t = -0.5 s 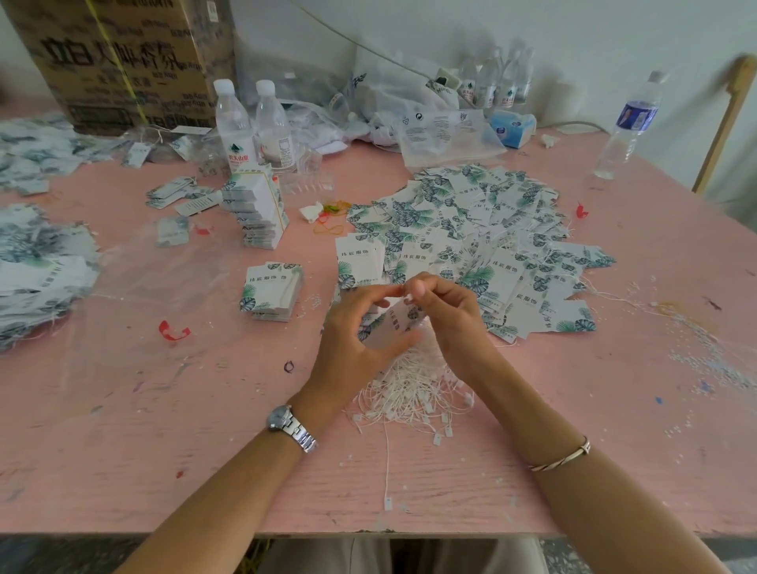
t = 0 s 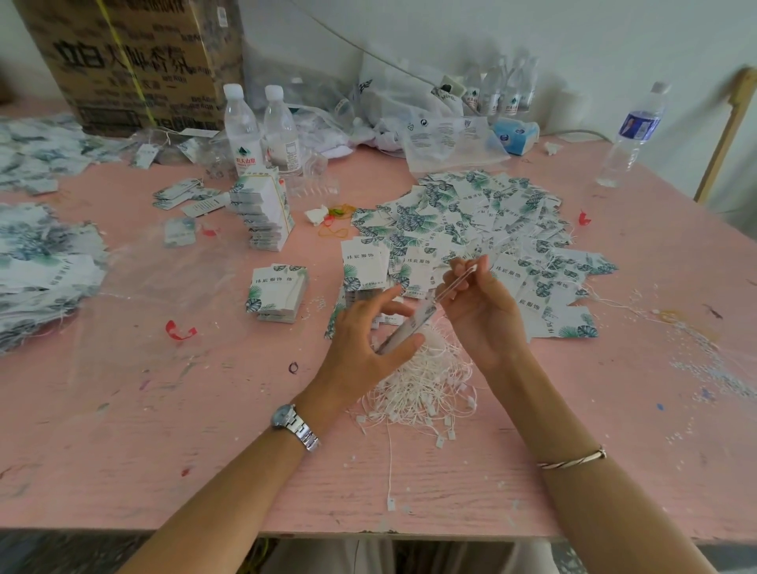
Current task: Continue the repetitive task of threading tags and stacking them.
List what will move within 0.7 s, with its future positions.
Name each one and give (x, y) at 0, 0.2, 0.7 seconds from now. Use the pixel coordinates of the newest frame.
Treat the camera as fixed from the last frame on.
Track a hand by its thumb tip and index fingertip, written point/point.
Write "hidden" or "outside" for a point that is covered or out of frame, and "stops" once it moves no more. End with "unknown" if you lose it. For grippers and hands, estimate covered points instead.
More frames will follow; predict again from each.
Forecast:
white printed paper tag: (406, 328) (401, 320) (381, 297)
white tag string: (457, 282) (453, 278) (422, 275)
left hand: (422, 338)/(406, 288) (420, 334)/(406, 284) (375, 290)/(368, 259)
right hand: (474, 256)/(466, 267) (475, 257)/(473, 264) (453, 270)/(448, 281)

